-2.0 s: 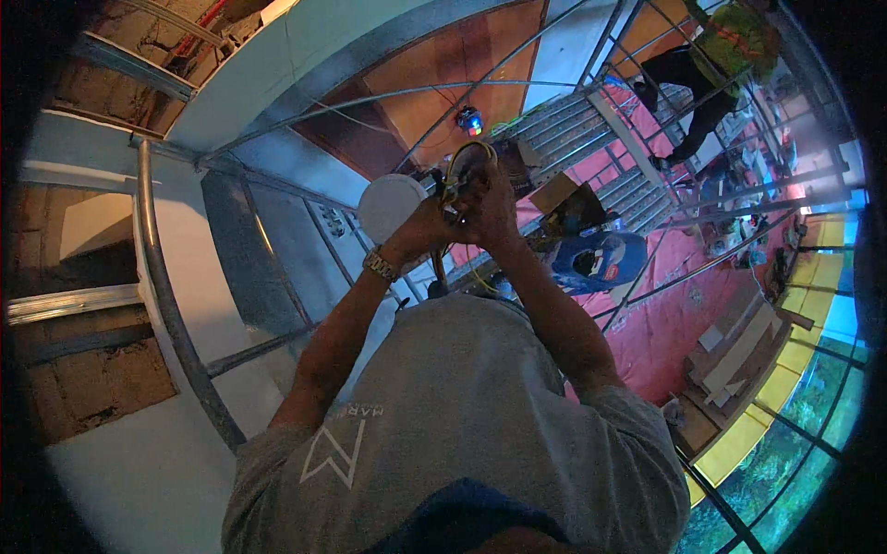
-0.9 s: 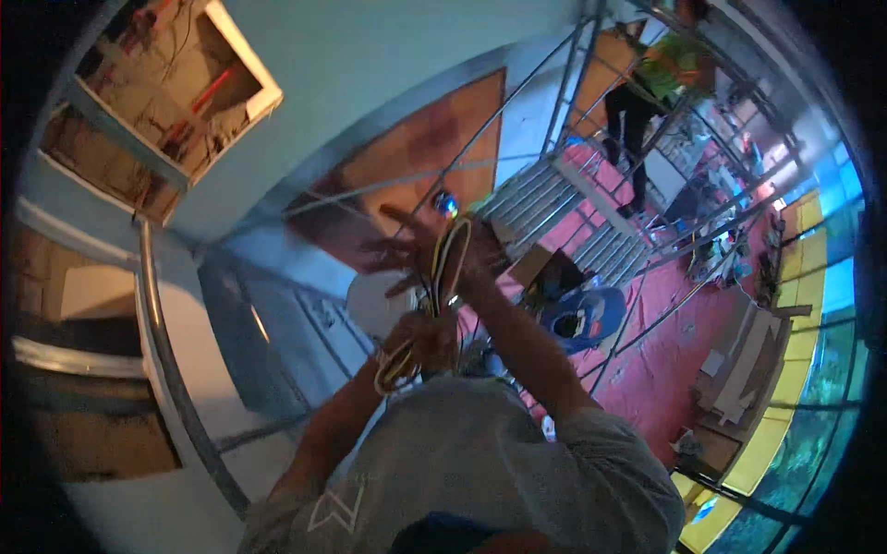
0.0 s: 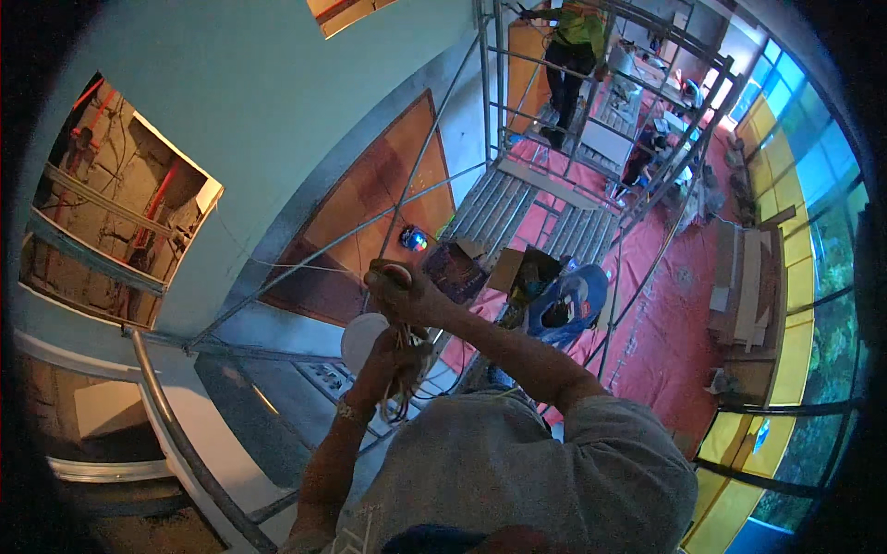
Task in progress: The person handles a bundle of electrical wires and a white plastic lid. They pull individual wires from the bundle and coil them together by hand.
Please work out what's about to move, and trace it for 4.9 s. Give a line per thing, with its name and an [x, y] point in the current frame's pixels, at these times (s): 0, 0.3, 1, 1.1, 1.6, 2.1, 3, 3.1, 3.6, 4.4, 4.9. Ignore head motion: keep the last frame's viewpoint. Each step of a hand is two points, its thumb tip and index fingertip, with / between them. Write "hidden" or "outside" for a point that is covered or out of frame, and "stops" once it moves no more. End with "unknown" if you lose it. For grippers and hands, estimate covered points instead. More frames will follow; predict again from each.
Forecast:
bundle of multicolored electrical wires: [401, 339] [409, 326] [411, 321] [420, 338] [408, 332] [384, 321] [326, 309] [310, 309] [359, 326] [402, 333] [386, 317]
left hand: [422, 348]/[422, 335] [417, 320]/[412, 309] [421, 332]/[428, 329] [430, 342]/[443, 337] [425, 332]/[421, 338] [394, 317]/[388, 303] [316, 284]/[318, 297] [298, 282]/[301, 294] [370, 307]/[345, 298] [415, 331]/[402, 314] [391, 310]/[383, 305]
right hand: [370, 281]/[369, 285] [400, 264]/[407, 252] [427, 244]/[388, 245] [424, 240]/[385, 245] [383, 265]/[381, 269] [411, 286]/[403, 265] [430, 364]/[432, 353] [439, 363]/[442, 357] [451, 311]/[455, 306] [402, 284]/[414, 271] [410, 380]/[402, 358]

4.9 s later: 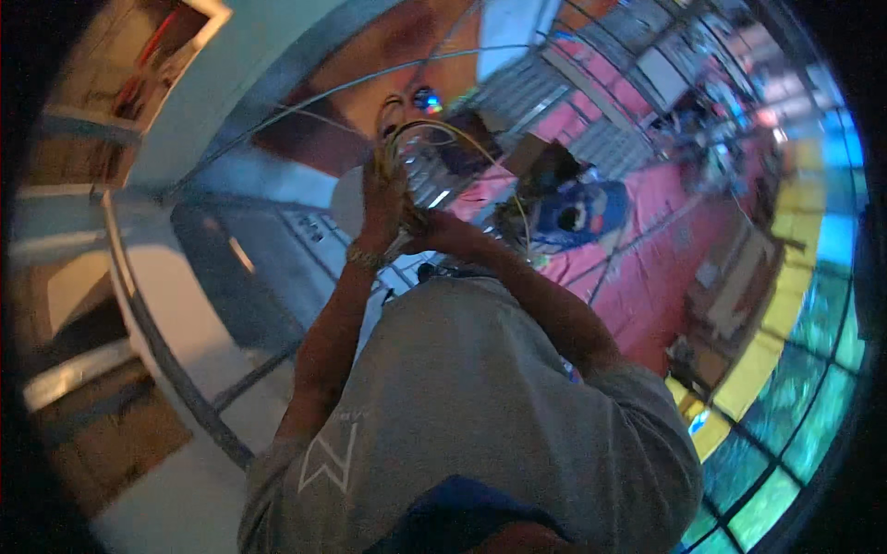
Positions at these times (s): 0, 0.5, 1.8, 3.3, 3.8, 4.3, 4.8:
bundle of multicolored electrical wires: [395, 169] [421, 172] [406, 181] [423, 202] [410, 241] [430, 189] [384, 183]
left hand: [404, 162]/[394, 154] [431, 181]/[429, 173] [415, 185]/[410, 188] [437, 223]/[445, 205] [411, 241]/[423, 224] [447, 197]/[441, 193] [405, 178]/[401, 173]
right hand: [407, 247]/[403, 220] [406, 235]/[409, 221] [431, 162]/[440, 145] [452, 121]/[439, 103] [444, 219]/[398, 167] [422, 124]/[428, 127] [423, 152]/[414, 133]

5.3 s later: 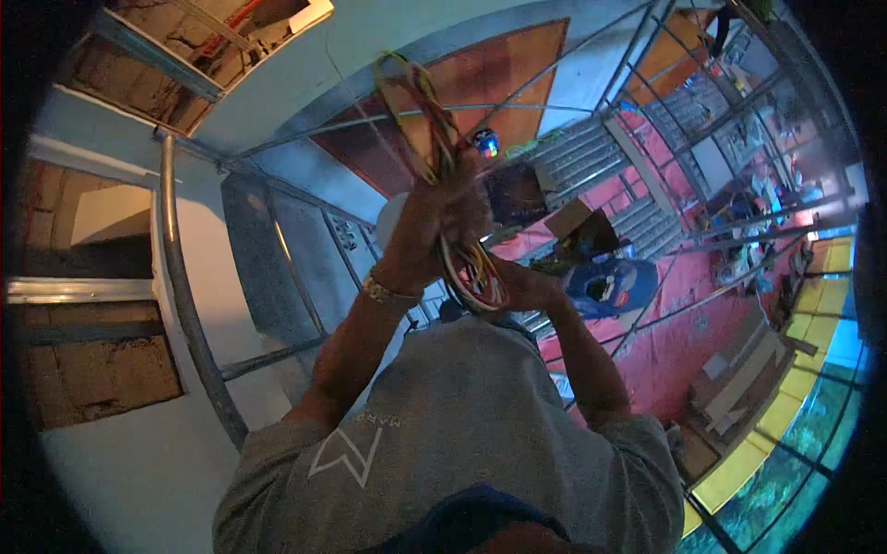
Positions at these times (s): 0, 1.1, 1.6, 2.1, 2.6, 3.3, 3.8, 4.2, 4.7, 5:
bundle of multicolored electrical wires: [443, 194] [328, 134] [455, 208] [468, 233] [482, 240] [484, 245] [478, 250] [499, 330] [507, 256] [486, 230]
left hand: [469, 169]/[473, 174] [328, 113]/[333, 114] [471, 225]/[456, 173] [467, 234]/[467, 210] [502, 258]/[492, 233] [499, 255]/[497, 244] [470, 262]/[502, 262] [497, 314]/[513, 316] [525, 272]/[519, 269] [499, 236]/[494, 226]
right hand: [482, 314]/[467, 248] [514, 300]/[509, 282] [546, 188]/[543, 187] [517, 165]/[527, 171] [505, 174]/[511, 179] [499, 187]/[509, 186] [525, 180]/[497, 167] [529, 248]/[499, 217] [518, 198]/[527, 182] [486, 180]/[496, 176]

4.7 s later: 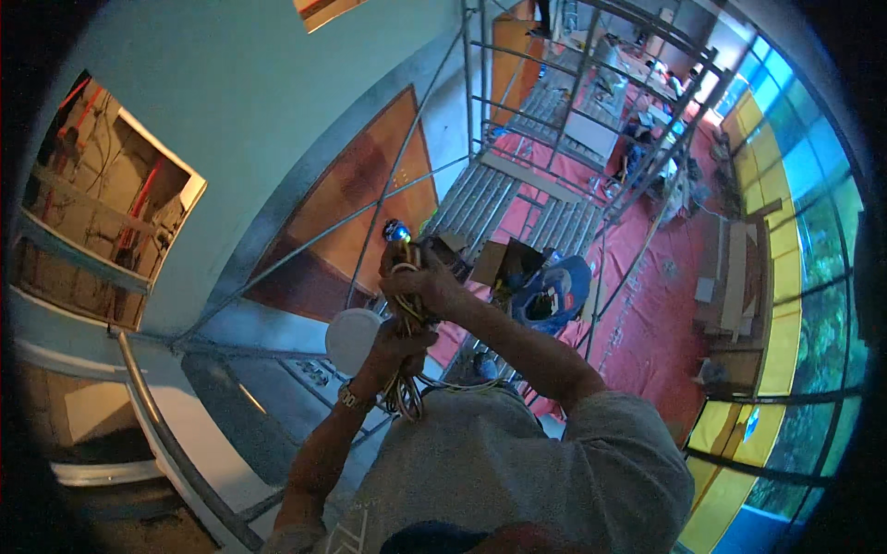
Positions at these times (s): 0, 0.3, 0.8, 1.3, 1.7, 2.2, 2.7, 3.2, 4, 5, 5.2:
bundle of multicolored electrical wires: [406, 330] [399, 315] [364, 318] [367, 305] [370, 300] [320, 286] [287, 293] [377, 306] [366, 327] [402, 338] [395, 337]
left hand: [431, 334]/[427, 334] [415, 313]/[407, 308] [378, 303]/[377, 309] [387, 297]/[381, 296] [396, 304]/[385, 292] [323, 265]/[328, 277] [290, 269]/[283, 271] [395, 302]/[372, 286] [381, 325]/[378, 327] [424, 346]/[415, 343] [415, 342]/[412, 339]
right hand: [384, 282]/[388, 265] [374, 276]/[379, 269] [396, 364]/[389, 313] [382, 346]/[388, 341] [382, 359]/[379, 352] [417, 341]/[415, 331] [427, 326]/[424, 318] [396, 299]/[388, 282] [435, 312]/[431, 300] [371, 281]/[368, 272] [379, 272]/[383, 258]

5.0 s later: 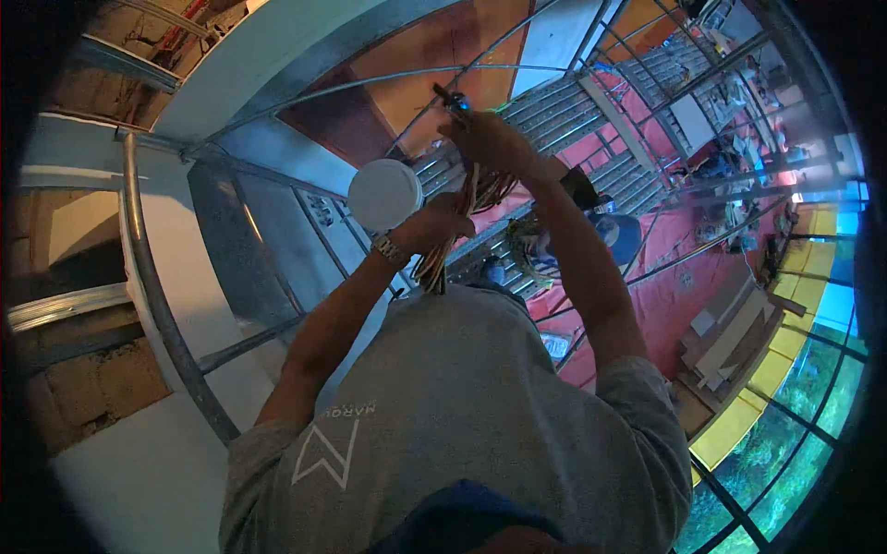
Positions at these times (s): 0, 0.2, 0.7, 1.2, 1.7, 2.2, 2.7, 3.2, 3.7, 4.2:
bundle of multicolored electrical wires: [455, 215] [445, 210] [438, 201] [429, 199] [420, 201] [418, 206] [372, 196] [387, 183] [416, 191] [403, 204]
left hand: [474, 233]/[464, 225] [464, 223]/[460, 220] [450, 223]/[448, 210] [446, 207]/[439, 189] [446, 210]/[441, 188] [435, 202]/[432, 200] [377, 181]/[382, 185] [400, 173]/[396, 178] [442, 196]/[431, 191] [418, 199]/[418, 203]
right hand: [447, 138]/[447, 127] [461, 132]/[471, 120] [490, 163]/[483, 144] [520, 140]/[500, 136] [501, 163]/[487, 153] [493, 181]/[485, 168] [572, 237]/[577, 228] [537, 195]/[539, 179] [447, 149]/[445, 144] [439, 198]/[442, 179]

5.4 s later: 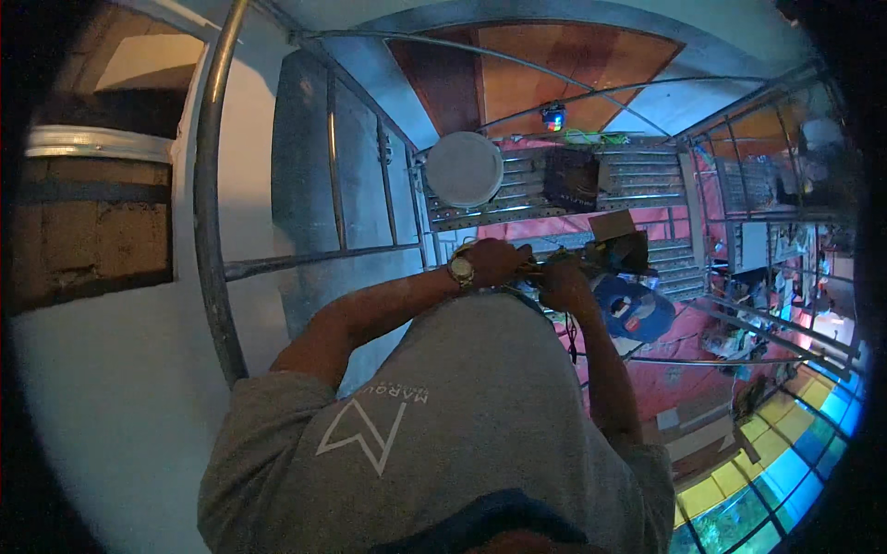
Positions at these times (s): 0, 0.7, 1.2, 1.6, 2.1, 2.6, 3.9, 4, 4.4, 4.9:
bundle of multicolored electrical wires: [527, 266] [486, 219] [512, 233] [490, 231] [501, 232] [518, 241] [553, 361] [548, 355] [580, 252] [524, 234]
left hand: [528, 261]/[519, 256] [495, 231]/[484, 216] [537, 250]/[533, 227] [512, 237]/[504, 231] [523, 245]/[522, 223] [534, 268]/[538, 242] [591, 390]/[607, 375] [595, 380]/[607, 366] [601, 275]/[596, 267] [549, 245]/[545, 238]
right hand: [547, 284]/[548, 273] [552, 255]/[546, 242] [515, 244]/[522, 229] [527, 253]/[540, 225] [549, 245]/[543, 237] [531, 257]/[531, 252] [695, 313]/[679, 314] [696, 299]/[679, 304] [621, 183]/[616, 179] [534, 203]/[534, 178]

